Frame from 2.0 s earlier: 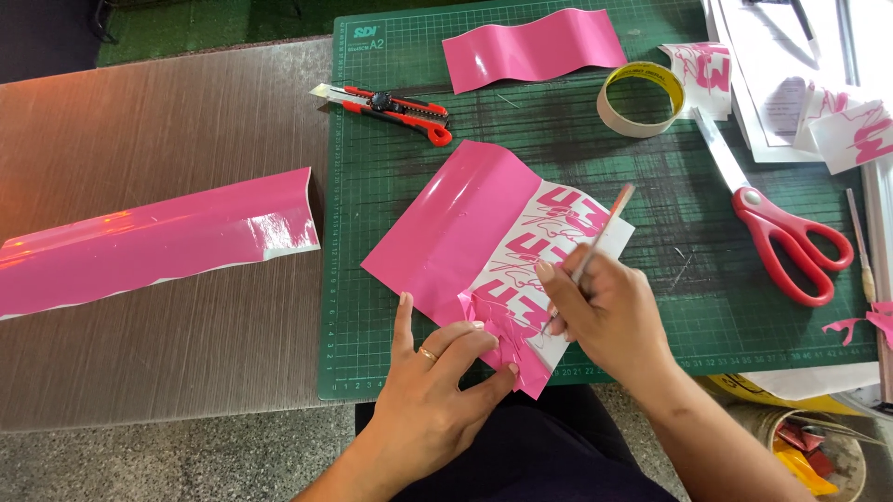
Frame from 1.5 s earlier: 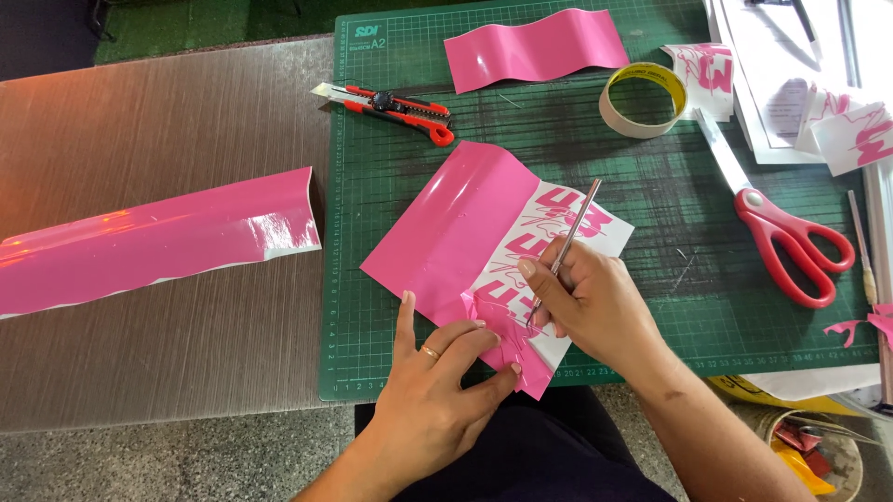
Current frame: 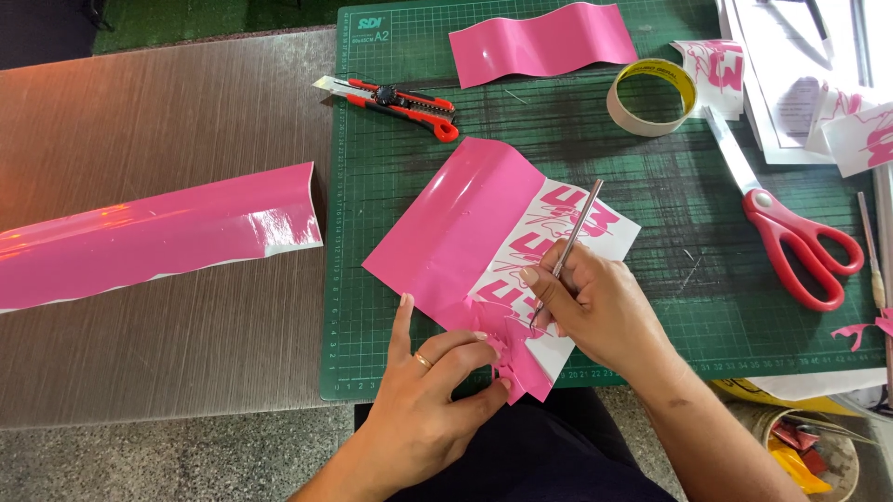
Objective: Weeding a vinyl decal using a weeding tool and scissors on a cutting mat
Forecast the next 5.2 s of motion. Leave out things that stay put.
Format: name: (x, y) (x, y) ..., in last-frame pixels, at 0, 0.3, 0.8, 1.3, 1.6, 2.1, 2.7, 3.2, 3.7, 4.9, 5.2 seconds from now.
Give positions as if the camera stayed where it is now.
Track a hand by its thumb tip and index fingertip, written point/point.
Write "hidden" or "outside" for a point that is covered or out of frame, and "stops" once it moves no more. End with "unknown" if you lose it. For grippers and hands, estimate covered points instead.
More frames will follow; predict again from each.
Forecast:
left hand: (499, 386)/(502, 391) (494, 389)/(498, 394) (487, 401)/(489, 405) (469, 402)/(478, 407) (474, 408)/(479, 409) (468, 412)/(484, 417) (449, 408)/(489, 415) (467, 418)/(494, 415) (470, 431)/(493, 419) (481, 439)/(491, 423) (482, 439)/(487, 424)
right hand: (528, 273)/(539, 286) (527, 273)/(539, 288) (527, 273)/(540, 287) (528, 271)/(541, 289) (531, 267)/(548, 288) (528, 255)/(546, 273) (517, 257)/(541, 287) (515, 255)/(544, 291) (540, 254)/(550, 298) (520, 253)/(541, 291) (528, 246)/(540, 279)

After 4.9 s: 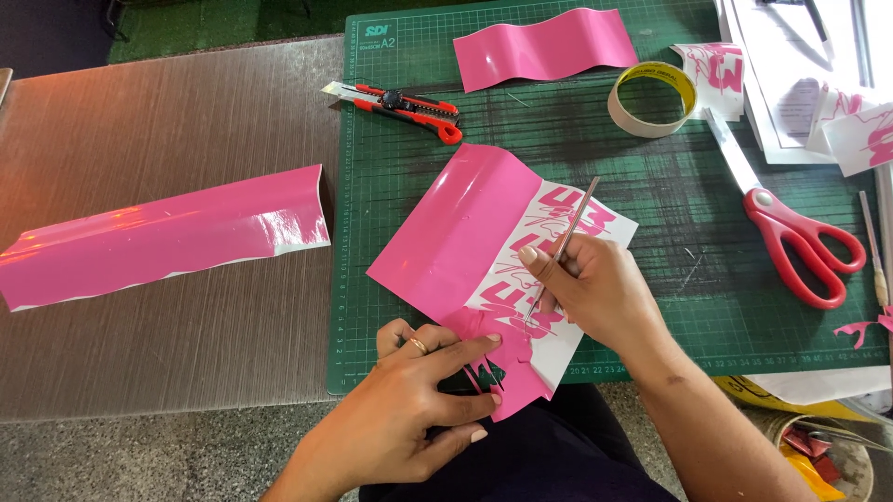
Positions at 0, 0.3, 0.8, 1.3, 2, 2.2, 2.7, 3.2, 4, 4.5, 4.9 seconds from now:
metal weeding tool: (562, 247) (565, 242) (566, 240) (562, 239) (656, 255) stops
red-handled scissors: (767, 212) (767, 212) (767, 212) (767, 212) (767, 212) (768, 215) (804, 242) (732, 387) (681, 380) (788, 247) (781, 255)
left hand: (485, 431)/(494, 416) (486, 431)/(491, 417) (487, 435)/(491, 414) (490, 436)/(499, 412) (480, 444)/(502, 417) (484, 442)/(504, 414) (487, 450)/(507, 418) (485, 453)/(502, 422) (485, 454)/(502, 424) (482, 460)/(503, 424) (487, 463)/(502, 426)
right hand: (523, 251)/(544, 288) (531, 244)/(543, 277) (535, 239)/(545, 269) (537, 248)/(554, 282) (725, 221)/(742, 230) (805, 265)/(804, 223) (806, 286)/(821, 223) (804, 395)/(750, 353) (763, 403)/(701, 357) (811, 285)/(809, 243) (626, 323)/(549, 314)

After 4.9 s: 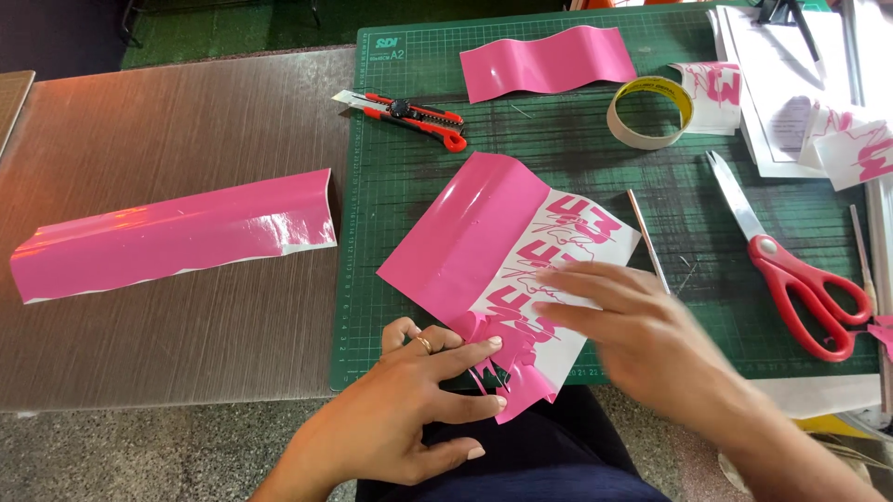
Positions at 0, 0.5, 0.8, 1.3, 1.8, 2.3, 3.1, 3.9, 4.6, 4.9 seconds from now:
crumpled pink vinyl scrap: (513, 363) (513, 365) (514, 367) (514, 371) (516, 374) (514, 375) (515, 379) (527, 382) stops
left hand: (482, 451)/(498, 417) (479, 460)/(496, 423) (481, 465)/(495, 426) (481, 476)/(493, 431) (481, 479)/(494, 427) (480, 482)/(500, 425) (504, 482)/(514, 432) (539, 464)/(541, 437) (544, 468)/(534, 427) (543, 468)/(529, 431)
right hand: (620, 320)/(545, 310) (534, 313)/(496, 313) (542, 313)/(501, 322) (531, 316)/(497, 316) (529, 319)/(501, 314) (530, 318)/(494, 311) (530, 317)/(495, 311) (544, 318)/(489, 336) (536, 315)/(494, 304) (552, 303)/(497, 288)

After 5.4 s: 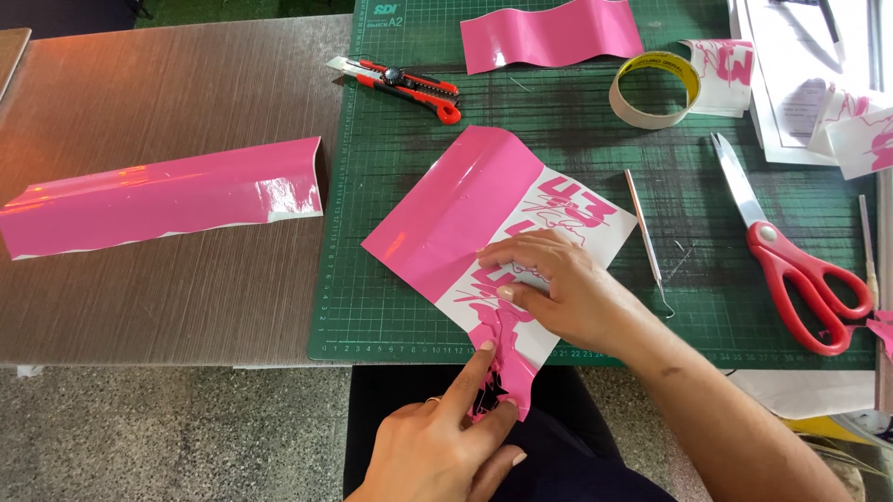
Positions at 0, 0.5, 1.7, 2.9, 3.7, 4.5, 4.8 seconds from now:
left hand: (518, 448)/(507, 413) (512, 444)/(504, 412) (524, 434)/(517, 406) (524, 429)/(514, 405) (521, 435)/(514, 404) stops
right hand: (514, 289)/(481, 266) (488, 297)/(482, 265) (499, 307)/(482, 265) (510, 307)/(491, 277) (524, 307)/(491, 275) (534, 299)/(492, 273) (532, 299)/(493, 273)

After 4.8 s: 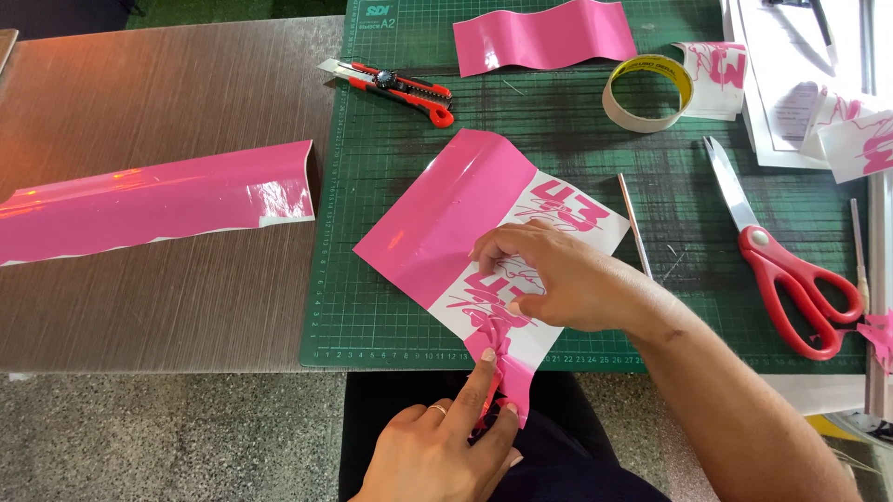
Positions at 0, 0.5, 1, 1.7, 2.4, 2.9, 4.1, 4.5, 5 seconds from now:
left hand: (513, 440)/(504, 412) (517, 439)/(506, 412) (503, 438)/(493, 411) (506, 439)/(499, 409) (503, 432)/(498, 414) (519, 437)/(501, 419) (518, 437)/(507, 414) (513, 421)/(503, 410) (514, 426)/(499, 412)
right hand: (524, 303)/(485, 278) (524, 317)/(483, 277) (528, 312)/(484, 281) (522, 300)/(485, 277) (496, 296)/(483, 274) (459, 308)/(476, 281) (490, 311)/(487, 307) (486, 312)/(486, 303) (508, 308)/(487, 298)

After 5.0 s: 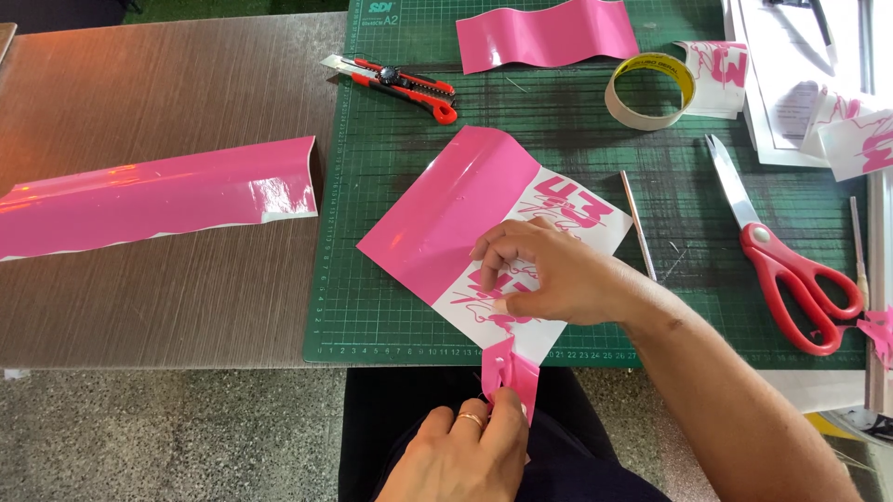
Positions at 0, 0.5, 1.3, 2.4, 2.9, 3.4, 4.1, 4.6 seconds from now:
metal weeding tool: (642, 240) (642, 240) (642, 240) (642, 240) (642, 240) (642, 240) (647, 235) (680, 326)
pink and white 43 decal sheet: (494, 241) (494, 242) (492, 244) (492, 244) (492, 244) (489, 243) (467, 239) (479, 233)
crumpled pink vinyl scrap: (511, 381) (511, 383) (532, 442) hidden hidden outside stops
left hand: (518, 421)/(503, 407) (519, 423)/(503, 399) (536, 462)/(528, 470) (488, 472)/outside (501, 451)/(512, 473) (483, 397)/(484, 375) (503, 368)/(533, 327) (521, 408)/(529, 314)
right hand: (512, 304)/(491, 294) (516, 299)/(491, 289) (512, 271)/(513, 258) unknown

